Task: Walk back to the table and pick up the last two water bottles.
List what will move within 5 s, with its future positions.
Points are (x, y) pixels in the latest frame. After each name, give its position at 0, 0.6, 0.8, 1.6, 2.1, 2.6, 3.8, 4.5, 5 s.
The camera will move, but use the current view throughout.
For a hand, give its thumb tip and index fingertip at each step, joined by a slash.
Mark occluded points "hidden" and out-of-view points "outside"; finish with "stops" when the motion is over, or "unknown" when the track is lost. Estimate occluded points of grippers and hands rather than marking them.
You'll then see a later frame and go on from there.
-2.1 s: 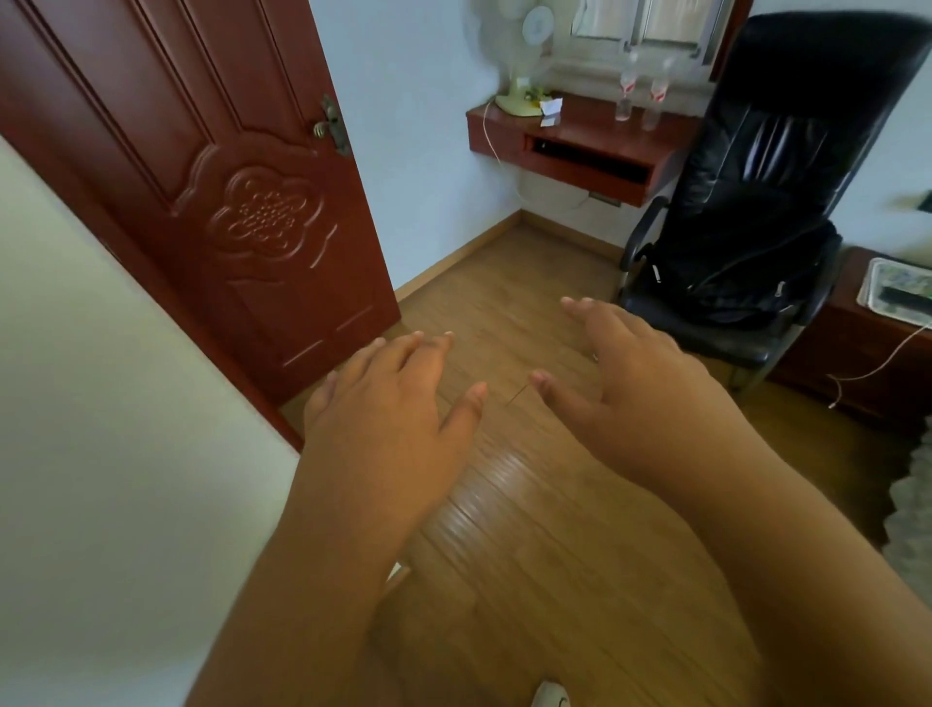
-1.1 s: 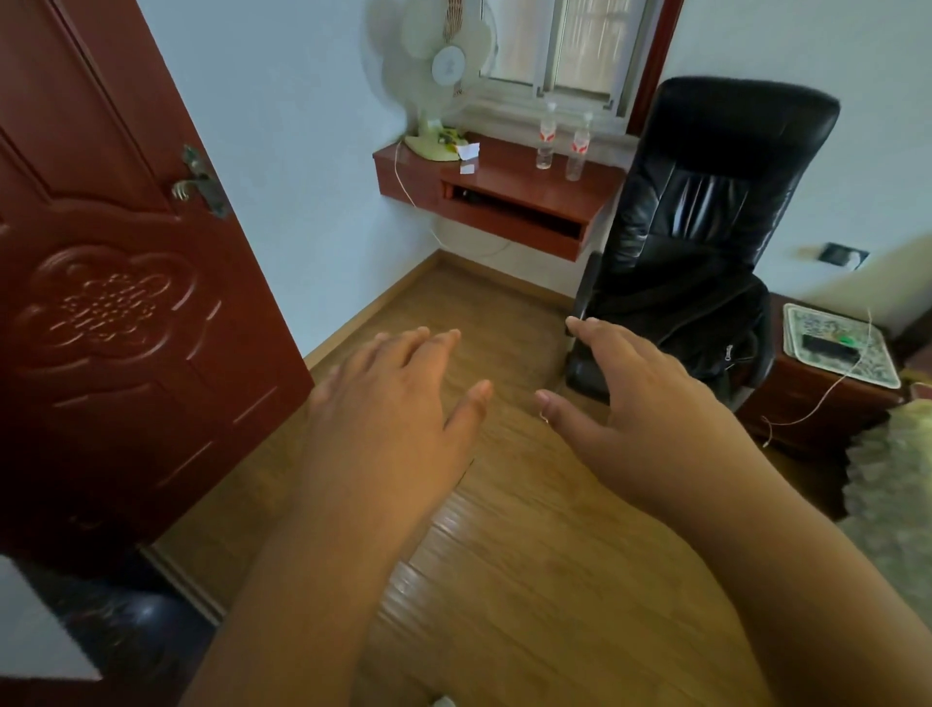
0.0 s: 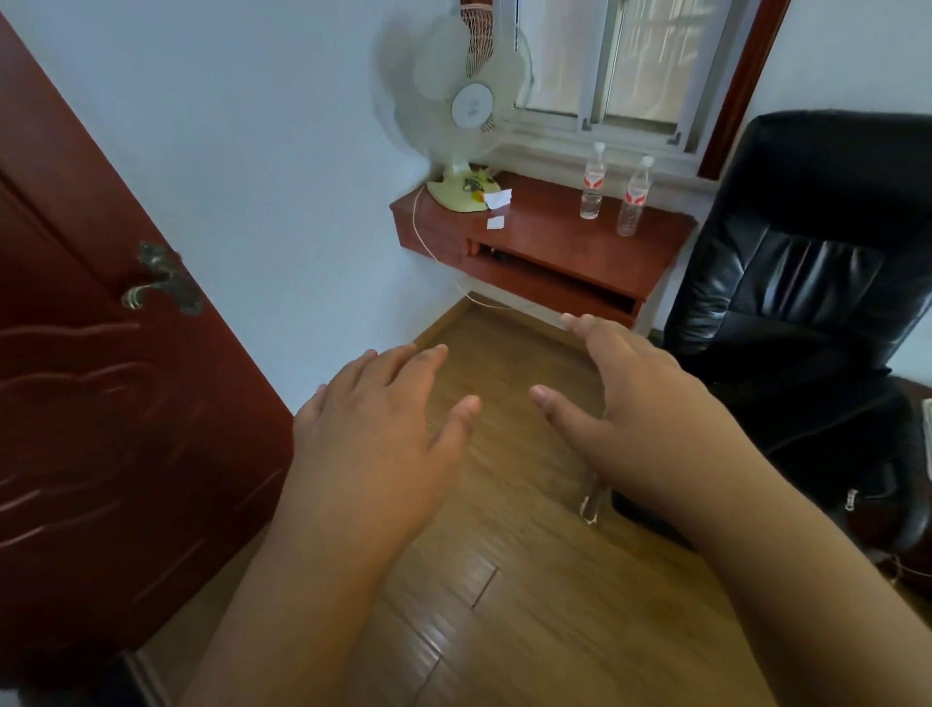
clear water bottle with white cap and red label: (593, 182) (593, 182) (593, 182) (593, 182) (593, 182) (593, 182) (597, 184) (578, 204) (591, 178)
clear water bottle with white cap and red label: (635, 198) (635, 198) (635, 198) (635, 198) (635, 198) (635, 198) (616, 199) (615, 201) (620, 181)
left hand: (475, 387)/(443, 326) (404, 225)/(397, 195) (393, 209)/(389, 184) (494, 119)/(487, 103) (550, 101)/(549, 90) (569, 90)/(573, 80) (598, 156)/(602, 150) (581, 180)/(590, 168) (600, 149)/(600, 141)
right hand: (526, 388)/(564, 301) (432, 225)/(470, 176) (421, 218)/(460, 179) (526, 117)/(553, 92) (577, 104)/(606, 85) (596, 100)/(626, 90) (632, 168)/(636, 166) (616, 176)/(626, 170) (622, 156)/(637, 149)

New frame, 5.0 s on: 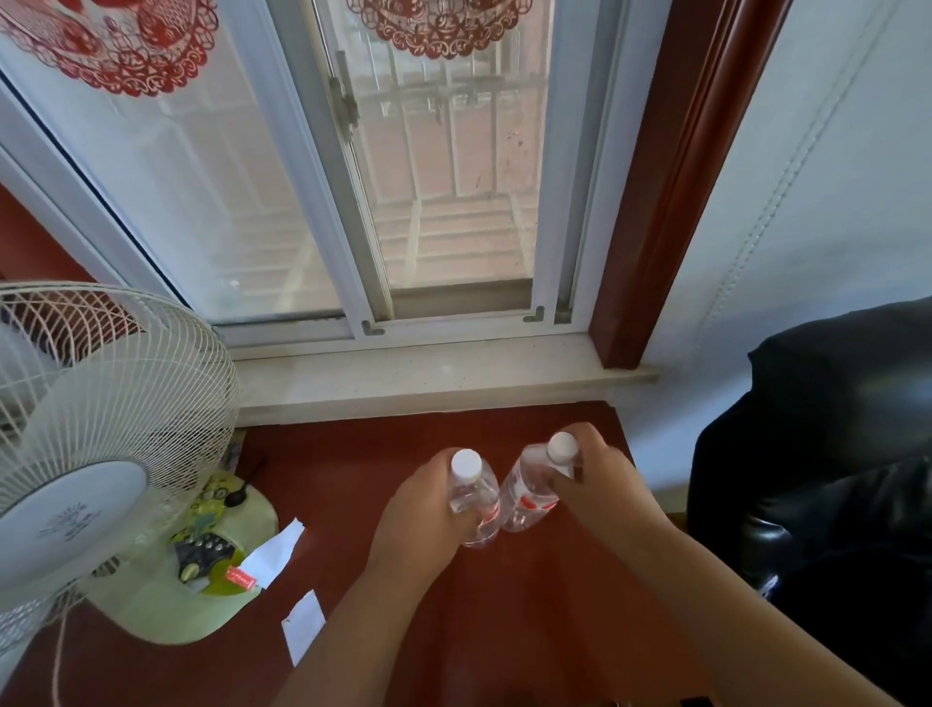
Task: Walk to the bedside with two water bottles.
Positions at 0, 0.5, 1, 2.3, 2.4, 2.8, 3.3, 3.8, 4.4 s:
clear water bottle with white cap and red label: (475, 499) (509, 429) (486, 421) (599, 488) (675, 544) outside hidden hidden hidden
clear water bottle with white cap and red label: (534, 483) (578, 448) (548, 435) (731, 604) outside hidden hidden hidden hidden
left hand: (498, 499)/(478, 465) (550, 436)/(519, 378) (525, 418)/(493, 363) (627, 535)/(635, 440) (722, 621)/(740, 512) unknown
right hand: (537, 471)/(558, 441) (556, 406)/(577, 369) (527, 406)/(545, 373) (707, 594)/(780, 561) (817, 705)/(921, 688) unknown

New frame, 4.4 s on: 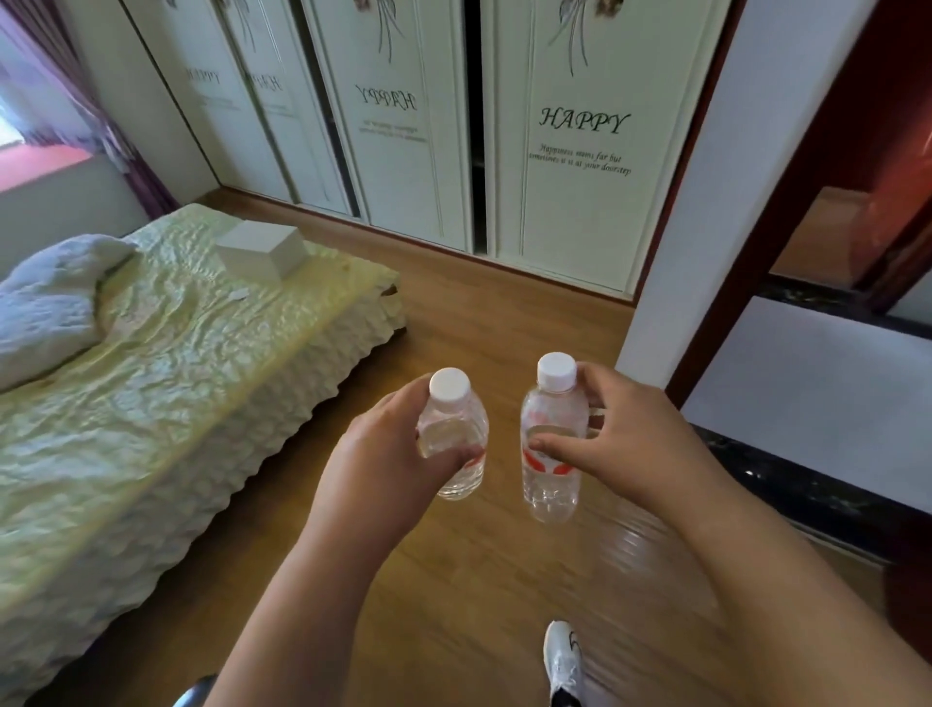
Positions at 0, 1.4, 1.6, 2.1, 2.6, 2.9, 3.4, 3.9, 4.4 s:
clear water bottle with white cap and red label: (453, 434) (424, 182) (414, 170) (426, 121) (430, 107) (415, 94) (382, 83) (369, 63) (366, 61)
clear water bottle with white cap and red label: (553, 439) (473, 184) (462, 170) (463, 118) (462, 101) (445, 87) (411, 77) (396, 55) (389, 56)
left hand: (486, 451)/(458, 381) (439, 187)/(426, 157) (428, 172)/(416, 149) (438, 122)/(425, 105) (441, 110)/(428, 95) (425, 97)/(414, 81) (391, 84)/(381, 70) (380, 63)/(363, 52) (376, 61)/(359, 52)
right hand: (530, 441)/(552, 365) (458, 183)/(476, 157) (449, 170)/(465, 144) (453, 121)/(458, 100) (455, 105)/(457, 87) (438, 90)/(443, 71) (404, 81)/(408, 64) (392, 60)/(390, 45) (387, 61)/(380, 49)

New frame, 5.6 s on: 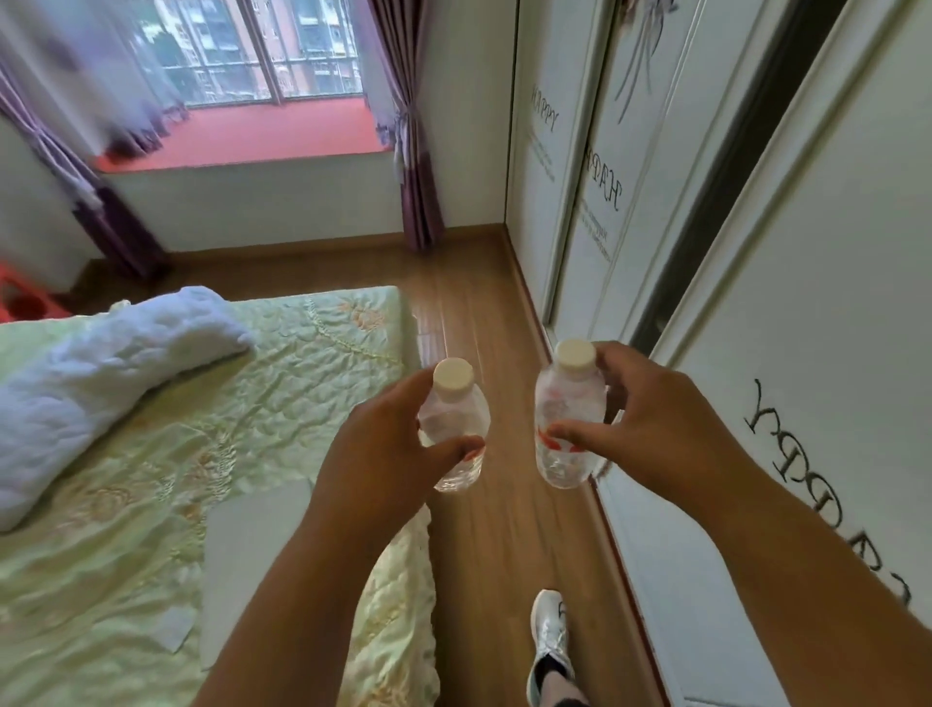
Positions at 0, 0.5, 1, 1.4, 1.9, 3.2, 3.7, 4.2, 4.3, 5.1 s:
clear water bottle with white cap and red label: (454, 426) (503, 267) (491, 204) (439, 141) (412, 120) (441, 56) (410, 42) (342, 40) (327, 42) (278, 34)
clear water bottle with white cap and red label: (569, 415) (579, 249) (553, 194) (490, 136) (458, 112) (475, 53) (437, 32) (367, 30) (352, 32) (284, 26)
left hand: (490, 446)/(463, 366) (534, 279)/(501, 226) (511, 215)/(490, 171) (455, 150)/(439, 114) (427, 126)/(412, 98) (451, 58)/(439, 45) (418, 45)/(411, 29) (351, 41)/(339, 29) (336, 43)/(323, 30) (286, 34)/(260, 24)
right hand: (546, 437)/(565, 355) (563, 263)/(571, 205) (540, 205)/(549, 160) (478, 145)/(489, 108) (447, 120)/(456, 88) (468, 60)/(472, 38) (431, 40)/(436, 20) (363, 37)/(360, 19) (349, 39)/(344, 22) (288, 30)/(269, 18)

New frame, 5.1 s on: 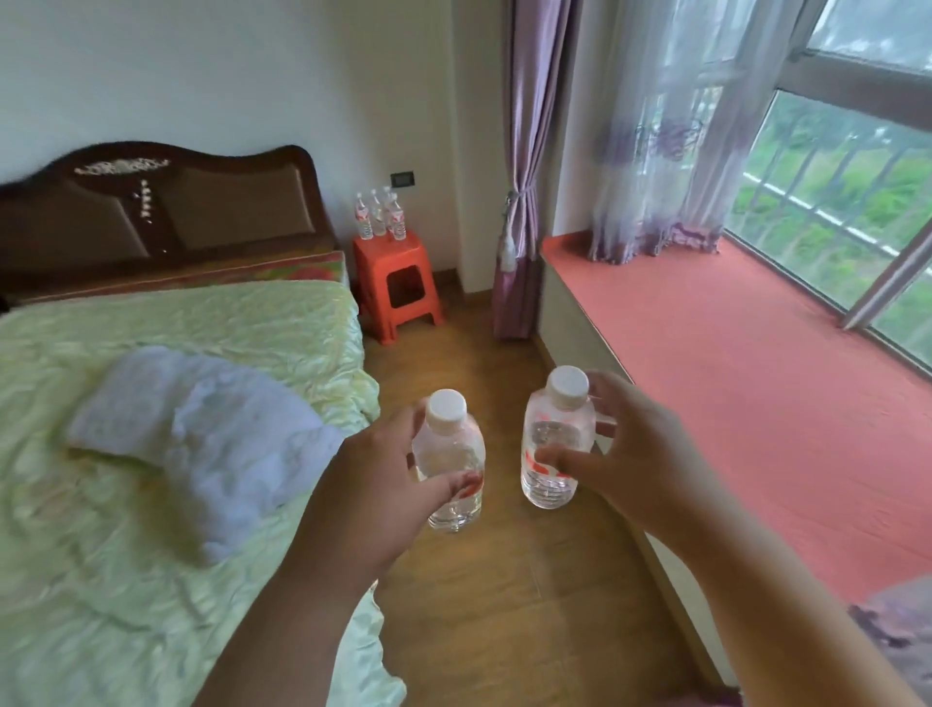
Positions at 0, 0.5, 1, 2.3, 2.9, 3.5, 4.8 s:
clear water bottle with white cap and red label: (449, 461) (435, 382) (389, 282) (397, 173) (332, 147) (306, 148) (335, 137)
clear water bottle with white cap and red label: (558, 439) (520, 366) (455, 280) (440, 169) (376, 150) (347, 145) (368, 140)
left hand: (481, 479)/(452, 403) (463, 395)/(436, 346) (409, 294)/(391, 254) (411, 177)/(391, 165) (345, 153)/(334, 137) (317, 149)/(306, 145) (342, 141)/(335, 136)
right hand: (537, 461)/(556, 385) (505, 383)/(516, 324) (441, 293)/(450, 244) (433, 174)/(432, 146) (367, 153)/(370, 129) (339, 145)/(343, 128) (362, 139)/(366, 128)

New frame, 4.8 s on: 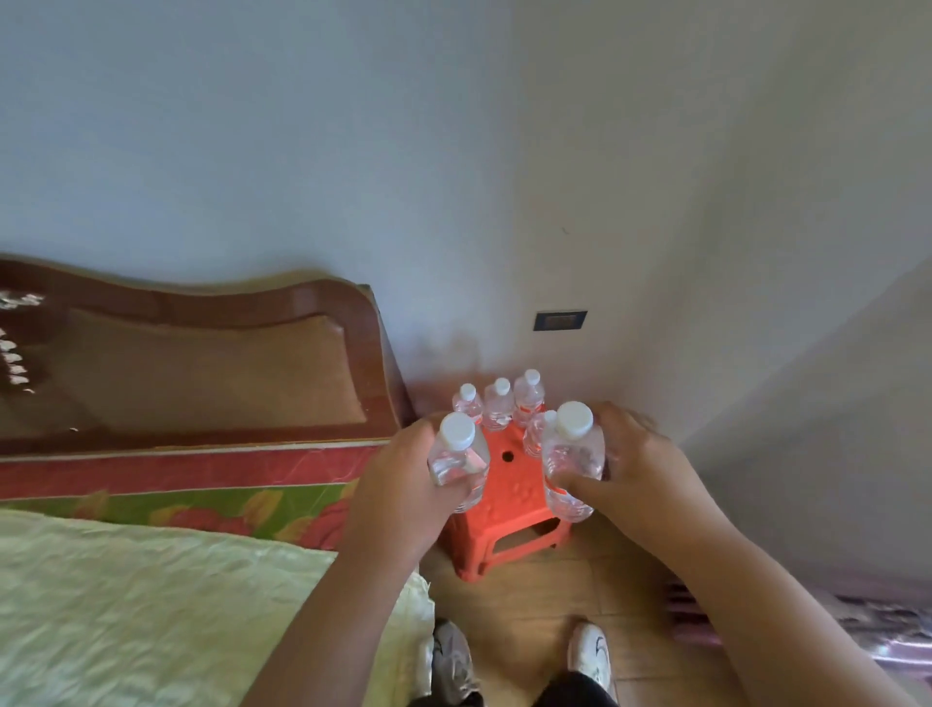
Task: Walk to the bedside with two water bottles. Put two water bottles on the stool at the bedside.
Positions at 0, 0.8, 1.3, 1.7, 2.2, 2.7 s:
clear water bottle with white cap and red label: (459, 462) (470, 444) (479, 443) stops
clear water bottle with white cap and red label: (572, 462) (513, 439) (509, 435) stops
left hand: (483, 474)/(456, 434) (477, 455)/(473, 431) (482, 455)/(478, 427) (480, 454)/(476, 428) (478, 457)/(476, 421) (488, 461)/(471, 420)
right hand: (556, 477)/(571, 412) (510, 452)/(510, 416) (512, 442)/(511, 415) (515, 441)/(513, 419) (518, 442)/(511, 403) (519, 446)/(516, 400)

